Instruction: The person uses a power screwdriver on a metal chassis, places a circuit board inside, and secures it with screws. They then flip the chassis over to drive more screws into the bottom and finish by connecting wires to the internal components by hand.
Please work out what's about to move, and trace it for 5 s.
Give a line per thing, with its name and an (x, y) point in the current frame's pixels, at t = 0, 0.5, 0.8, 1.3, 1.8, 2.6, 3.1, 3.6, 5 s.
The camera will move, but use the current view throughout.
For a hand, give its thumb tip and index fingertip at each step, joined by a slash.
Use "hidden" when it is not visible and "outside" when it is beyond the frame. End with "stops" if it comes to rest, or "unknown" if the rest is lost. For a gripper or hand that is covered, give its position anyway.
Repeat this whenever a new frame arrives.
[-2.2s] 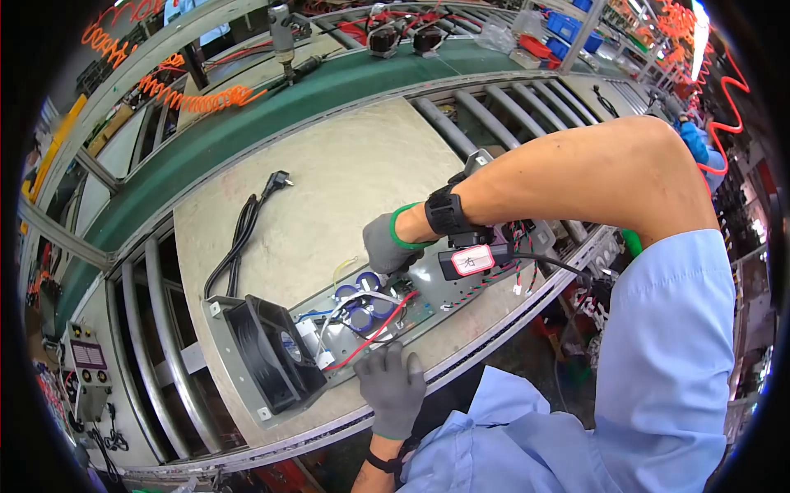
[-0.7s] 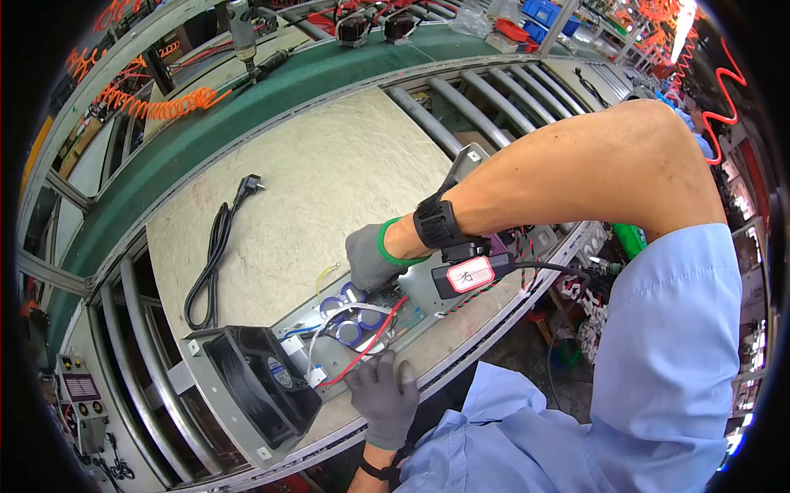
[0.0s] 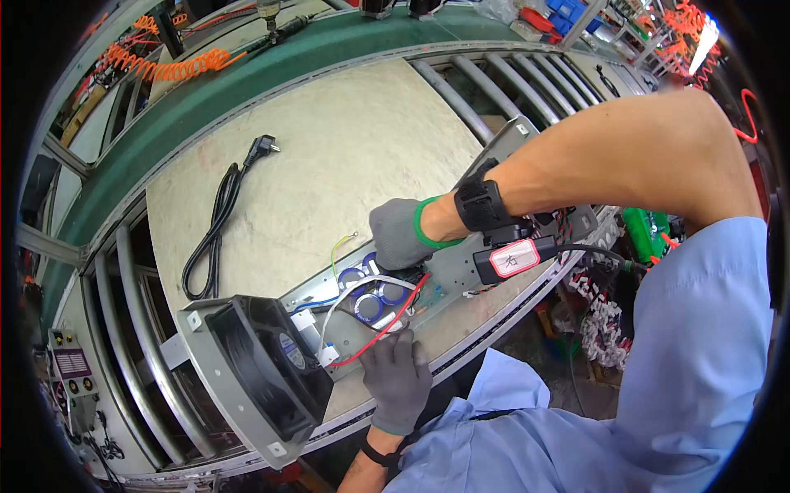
green circuit board assembly: hidden hidden hidden hidden (704, 313) (695, 303) (710, 365) (690, 425) (642, 454)
thick black cable: hidden (424, 255) (389, 150) (457, 200) (311, 248) stops
left hand: (416, 348)/(409, 333) (418, 353)/(411, 338) (420, 353)/(415, 341) (421, 355)/(409, 336) (417, 360)/(410, 347) (511, 384)/(520, 378) (578, 368)/(583, 355) (632, 385)/(628, 377) outside/(403, 458)
right hand: (388, 258)/(401, 248) (401, 263)/(418, 250) (391, 174)/(378, 160) (378, 309)/(378, 299) (660, 311)/(664, 307) (711, 298)/(703, 297) (715, 380)/(707, 380) (675, 413)/(661, 416) (643, 394)/(636, 394)

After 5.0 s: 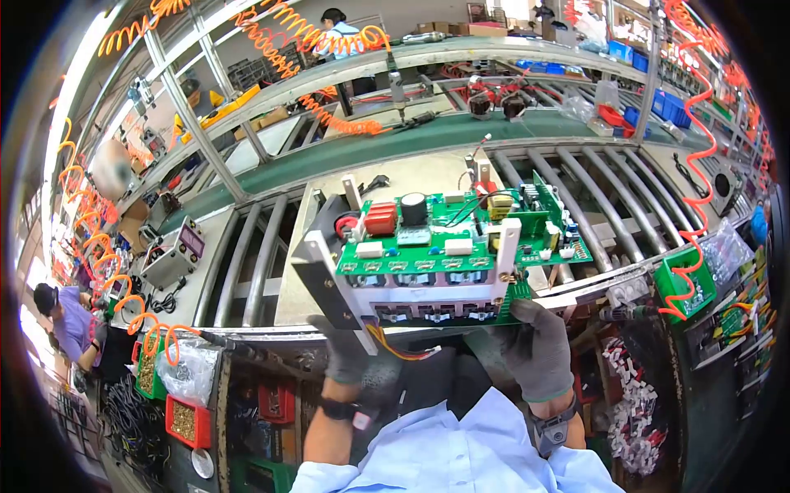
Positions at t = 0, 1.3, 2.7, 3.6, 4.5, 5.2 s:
green circuit board assembly: (438, 256) (358, 245) (375, 174) (423, 180) (439, 183) (454, 173)
left hand: (307, 323)/(350, 282) (334, 307)/(314, 277) (359, 234)/(321, 221) (374, 208)/(383, 207) (420, 202)/(393, 212) (432, 189)/(426, 189)
right hand: (523, 305)/(506, 291) (414, 310)/(405, 269) (457, 174)/(461, 171) (519, 146)/(509, 151) (531, 145)/(525, 155) (539, 147)/(532, 151)

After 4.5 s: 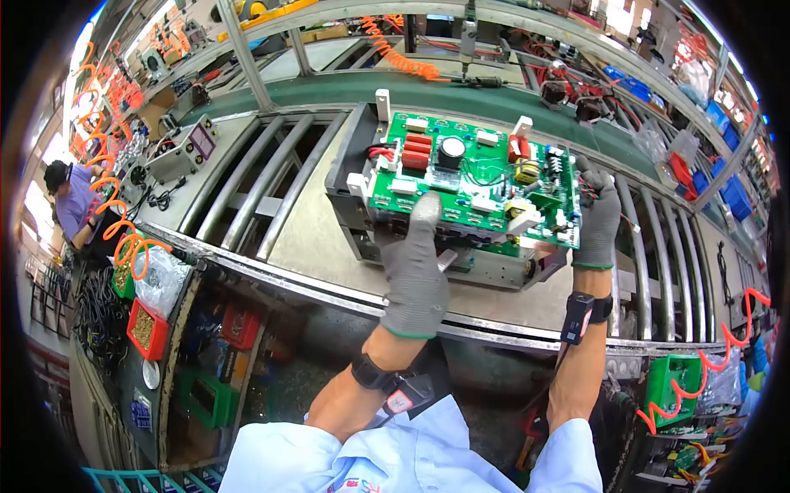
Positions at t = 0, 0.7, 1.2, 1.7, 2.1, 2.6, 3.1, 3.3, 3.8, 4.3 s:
green circuit board assembly: (469, 185) (488, 182) (484, 179) (470, 178) (479, 172) (494, 205) (489, 201) (491, 207) (482, 203) (482, 191)
metal chassis with fan: (451, 234) (451, 234) (451, 234) (451, 234) (451, 234) (451, 234) (451, 234) (451, 234) (456, 217) (453, 203)
left hand: (435, 198)/(401, 190) (456, 192)/(451, 180) (451, 188)/(436, 188) (440, 172)/(435, 181) (430, 167)/(431, 170) (466, 204)/(440, 210) (475, 215)/(440, 222) (464, 269)/(432, 245) (406, 264)/(400, 266) (412, 264)/(406, 264)
right hand: (602, 171)/(591, 181) (609, 177)/(601, 179) (605, 180)/(592, 170) (604, 185)/(594, 172) (613, 184)/(609, 180) (618, 182)/(608, 179) (586, 196)/(606, 172) (564, 216)/(593, 164) (470, 231)/(462, 152) (476, 217)/(456, 146)

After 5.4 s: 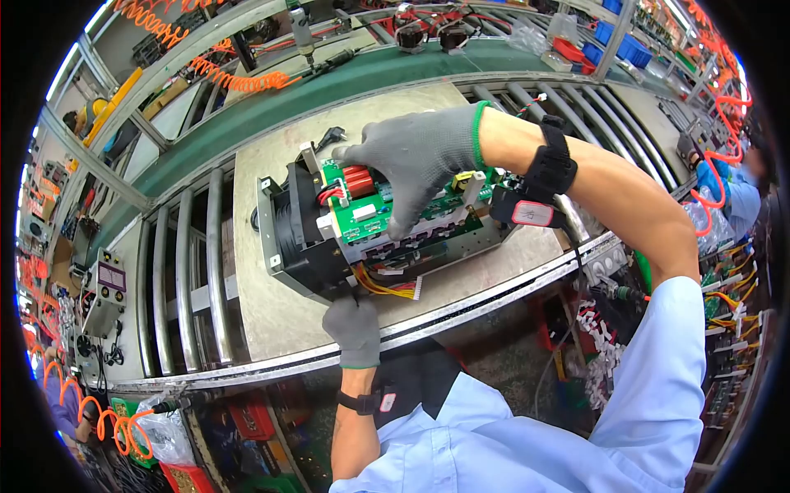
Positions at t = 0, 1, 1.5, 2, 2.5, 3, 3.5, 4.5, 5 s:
green circuit board assembly: (401, 203) (424, 186) (421, 202) (408, 202) (353, 214) (334, 227) (333, 222) (315, 228) (315, 228)
metal chassis with fan: (383, 232) (411, 218) (410, 226) (387, 232) (339, 244) (326, 250) (314, 252) stops
left hand: (359, 290)/(356, 295) (361, 284)/(357, 283) (364, 293)/(361, 295) (351, 305)/(337, 293) (300, 319)/(250, 290) (287, 316)/(266, 301) (338, 330)/(330, 322) (382, 292)/(376, 287) (372, 293)/(367, 281)
right hand: (403, 234)/(364, 166) (412, 228)/(361, 148) (410, 239)/(355, 170) (395, 242)/(352, 177) (339, 271)/(308, 204) (320, 277)/(291, 210) (315, 284)/(284, 216) (678, 269)/(679, 264) (660, 257)/(663, 251)

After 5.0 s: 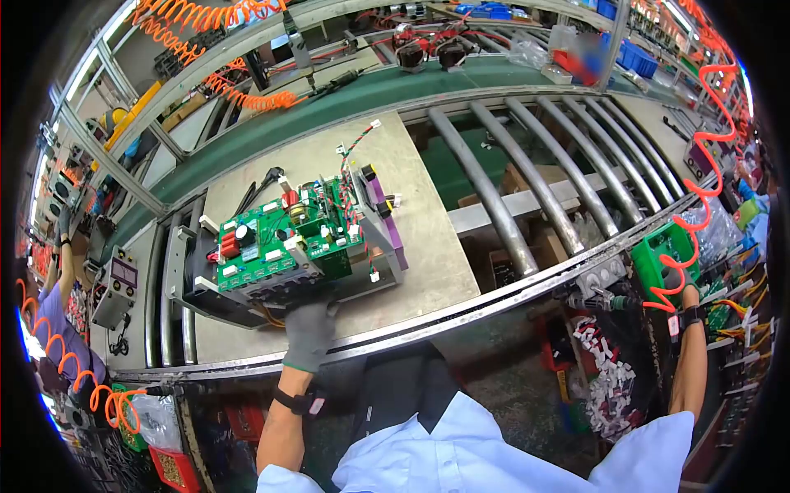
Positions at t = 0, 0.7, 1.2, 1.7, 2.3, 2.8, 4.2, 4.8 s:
pneumatic right-angle screwdriver: (161, 391) (161, 391) (177, 389) (196, 409) (302, 413) (320, 396) (276, 395) (284, 368)
small silver bolt: hidden hidden hidden hidden (414, 299) (383, 327) hidden hidden
left hand: (337, 305)/(334, 293) (243, 365)/(238, 359) (184, 388)/(185, 384) (191, 403)/(194, 406) (311, 402)/(322, 384) (335, 399)/(346, 382) (323, 386)/(333, 377) (339, 354)/(342, 342)
right hand: (665, 271)/(669, 264) (659, 228)/(661, 221) (703, 233)/(705, 226) (539, 276)/(538, 255) (410, 299)/(420, 298) (382, 315)/(384, 320) (373, 259)/(416, 227) (366, 251)/(390, 233)

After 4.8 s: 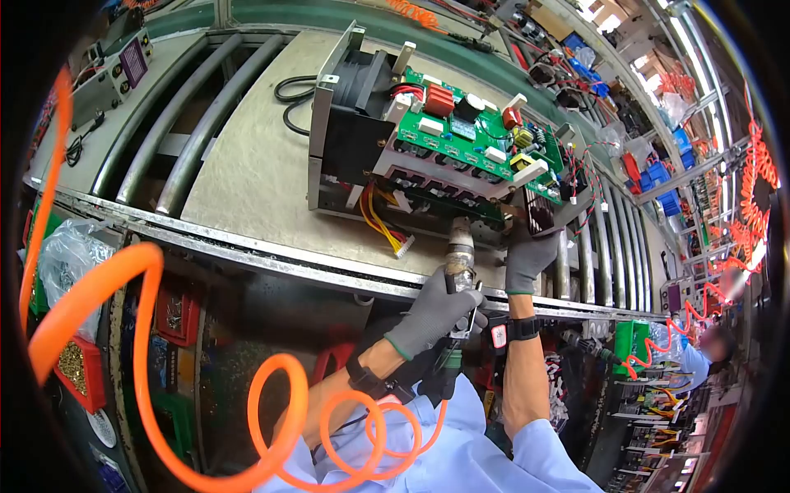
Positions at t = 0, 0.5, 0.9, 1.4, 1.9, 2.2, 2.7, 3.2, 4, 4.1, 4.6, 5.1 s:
pneumatic right-angle screwdriver: (459, 290) (468, 284) (470, 282) (472, 287) (479, 299) (473, 302) (461, 330) (457, 328) (474, 304) (482, 293) (501, 279) (492, 267)
left hand: (479, 294)/(472, 282) (487, 289)/(478, 279) (490, 288)/(482, 279) (489, 289)/(481, 281) (499, 290)/(493, 287) (492, 298)/(485, 294) (479, 328)/(473, 318) (473, 326)/(465, 318) (492, 300)/(487, 298) (498, 286)/(493, 284) (511, 252)/(513, 261) (504, 234)/(504, 243)
right hand: (517, 213)/(543, 213) (518, 217)/(543, 212) (519, 217)/(544, 212) (521, 215)/(544, 211) (522, 221)/(544, 212) (526, 265)/(534, 251) (518, 270)/(513, 262) (505, 268)/(506, 263) (521, 256)/(514, 255) (525, 257)/(526, 249) (516, 252)/(526, 228) (510, 252)/(519, 228)

